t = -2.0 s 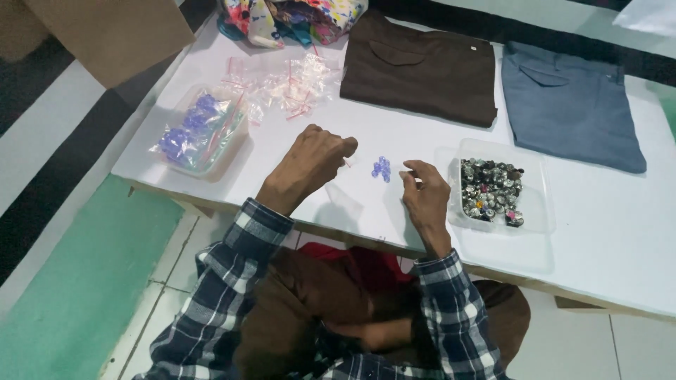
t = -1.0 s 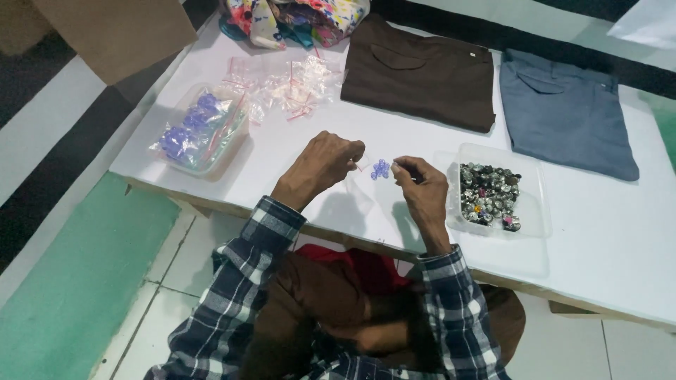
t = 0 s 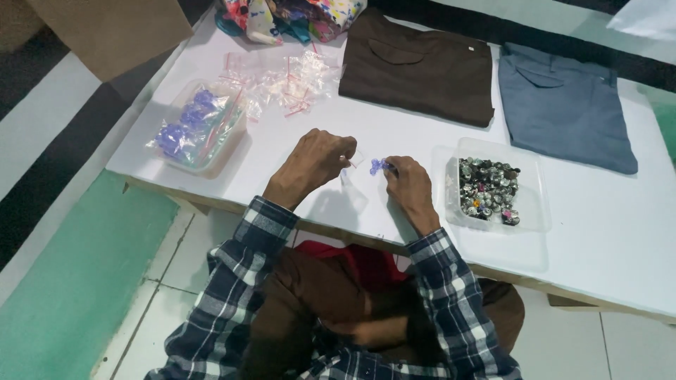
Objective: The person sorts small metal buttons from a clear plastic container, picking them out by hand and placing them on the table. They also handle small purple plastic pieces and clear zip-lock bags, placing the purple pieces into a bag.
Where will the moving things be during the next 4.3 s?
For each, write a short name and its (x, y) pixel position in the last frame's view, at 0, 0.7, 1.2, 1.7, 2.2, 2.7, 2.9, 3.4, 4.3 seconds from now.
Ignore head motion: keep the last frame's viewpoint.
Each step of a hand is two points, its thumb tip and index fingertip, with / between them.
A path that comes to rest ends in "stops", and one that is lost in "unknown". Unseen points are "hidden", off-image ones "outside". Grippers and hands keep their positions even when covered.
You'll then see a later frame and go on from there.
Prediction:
small clear zip-lock bag: (350, 168) (354, 169) (345, 166) (349, 168) (356, 170) (357, 171) (353, 171) (354, 170) (373, 175)
left hand: (343, 164)/(349, 158) (350, 165)/(354, 160) (337, 163)/(342, 157) (343, 164)/(347, 159) (351, 163)/(357, 157) (354, 165)/(357, 158) (348, 164)/(353, 158) (349, 165)/(352, 160) (368, 169)/(373, 159)
right hand: (387, 172)/(387, 160) (382, 156)/(387, 145) (392, 154)/(387, 141) (386, 171)/(380, 166) (375, 155)/(371, 143) (368, 157)/(363, 145) (385, 152)/(378, 142) (380, 172)/(378, 163) (379, 169)/(387, 152)

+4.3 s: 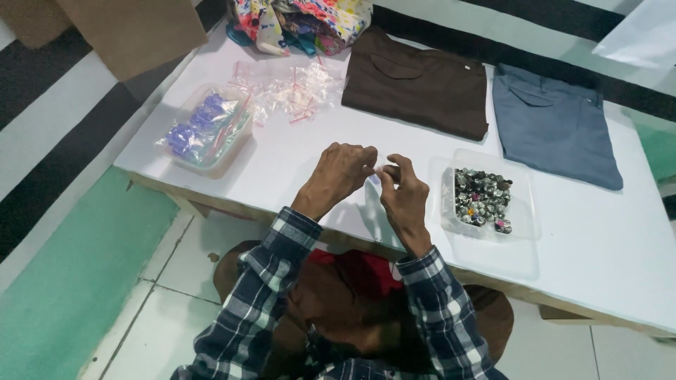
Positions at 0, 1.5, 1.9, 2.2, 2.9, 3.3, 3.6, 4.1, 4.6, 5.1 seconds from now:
small clear zip-lock bag: (375, 177) (383, 187) (381, 172) (340, 166) (192, 122) (197, 126) (198, 125) (209, 115) stops
small purple plastic pieces: hidden (382, 195) (380, 185) (325, 172) hidden hidden hidden hidden hidden hidden
left hand: (370, 171)/(375, 163) (392, 177)/(391, 171) (383, 191)/(379, 177) (330, 174)/(321, 151) (188, 110)/(195, 92) (189, 108)/(198, 99) (187, 117)/(199, 107) (207, 115)/(211, 101) (209, 120)/(214, 104) (199, 101)/(202, 90)
right hand: (380, 172)/(389, 156) (395, 174)/(391, 172) (397, 159)/(395, 157) (362, 160)/(366, 152) (202, 135)/(202, 107) (207, 137)/(201, 123) (205, 139)/(200, 127) (211, 120)/(217, 104) (211, 124)/(220, 108) (207, 113)/(219, 92)

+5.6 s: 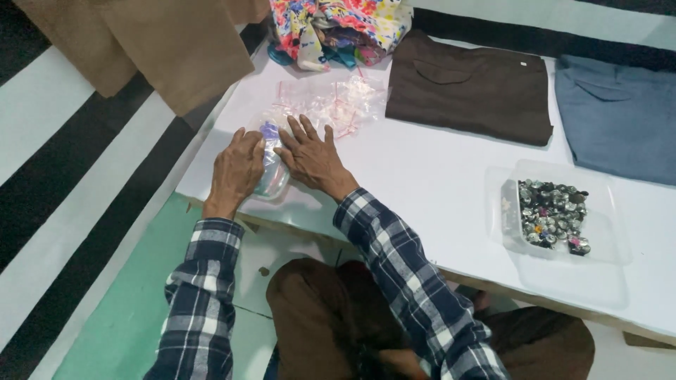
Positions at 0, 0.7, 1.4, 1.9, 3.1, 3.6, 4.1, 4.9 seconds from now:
left hand: (263, 141)/(265, 138) (258, 134)/(258, 129) (379, 155)/(383, 142) (538, 200)/(557, 196) (544, 207)/(554, 205) (546, 202)/(561, 205) (535, 211)/(537, 219) (532, 199)/(529, 205)
right hand: (277, 150)/(279, 132) (289, 149)/(298, 120) (436, 160)/(437, 141) (579, 204)/(561, 192) (577, 220)/(565, 204) (571, 225)/(559, 216) (578, 216)/(571, 213) (557, 222)/(546, 215)

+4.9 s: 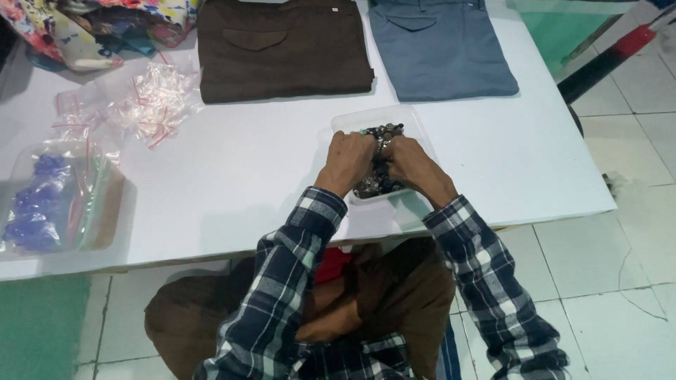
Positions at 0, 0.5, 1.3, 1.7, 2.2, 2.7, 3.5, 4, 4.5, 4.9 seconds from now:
left hand: (362, 150)/(362, 156) (371, 152)/(375, 153) (368, 140)/(373, 131) (371, 139)/(379, 127) (375, 141)/(384, 130) (378, 149)/(386, 135) (381, 142)/(386, 133) (378, 133)/(379, 131) (367, 130)/(365, 136) (367, 137)/(366, 142)
right hand: (391, 163)/(383, 159) (386, 160)/(378, 150) (383, 149)/(374, 144) (381, 131)/(377, 126) (382, 145)/(381, 132) (381, 146)/(382, 137) (388, 134)/(385, 136) (384, 130)/(381, 134) (374, 130)/(374, 135) (374, 136)/(376, 142)

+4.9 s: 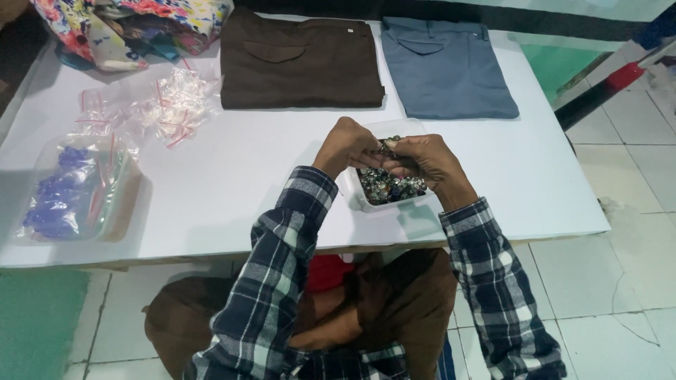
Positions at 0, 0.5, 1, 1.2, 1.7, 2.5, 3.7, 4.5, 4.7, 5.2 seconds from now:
small bunch of metal buttons: (384, 149) (383, 148) (385, 145) (361, 144) (286, 167) (292, 171) stops
left hand: (381, 146)/(380, 151) (383, 146)/(379, 154) (384, 140)/(383, 144) (358, 140)/(363, 134) (281, 166)/(282, 161) (274, 179)/(279, 156) (287, 179)/(284, 162) (337, 164)/(340, 157) (369, 161)/(379, 162) (368, 157)/(374, 160)
right hand: (388, 146)/(389, 152) (386, 147)/(389, 155) (389, 144)/(389, 148) (360, 143)/(358, 141) (285, 170)/(283, 167) (303, 178)/(289, 157) (291, 174)/(289, 159) (393, 158)/(387, 148) (379, 168)/(381, 162) (402, 163)/(395, 153)

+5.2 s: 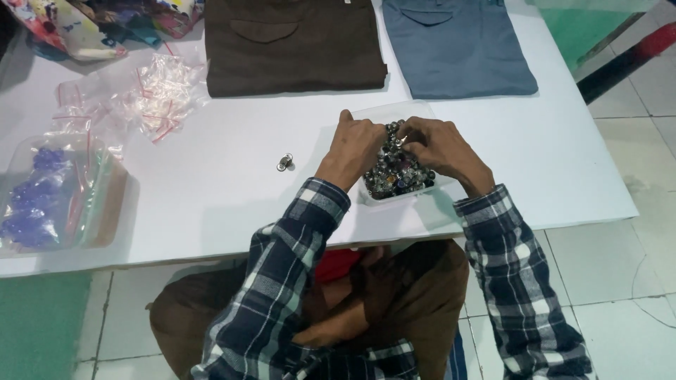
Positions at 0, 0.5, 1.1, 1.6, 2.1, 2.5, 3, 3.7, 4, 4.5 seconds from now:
left hand: (368, 144)/(375, 147) (362, 132)/(376, 130) (374, 139)/(381, 144) (379, 136)/(381, 134) (391, 140)/(397, 132) (374, 129)/(383, 121) (385, 140)/(394, 125) (370, 131)/(379, 122) stops
right hand: (406, 150)/(398, 139) (404, 139)/(396, 132) (407, 138)/(402, 132) (406, 142)/(399, 140) (400, 138)/(396, 131) (401, 152)/(393, 145) (406, 140)/(402, 137) (387, 150)/(380, 144) (390, 144)/(382, 138) (390, 136)/(385, 132)

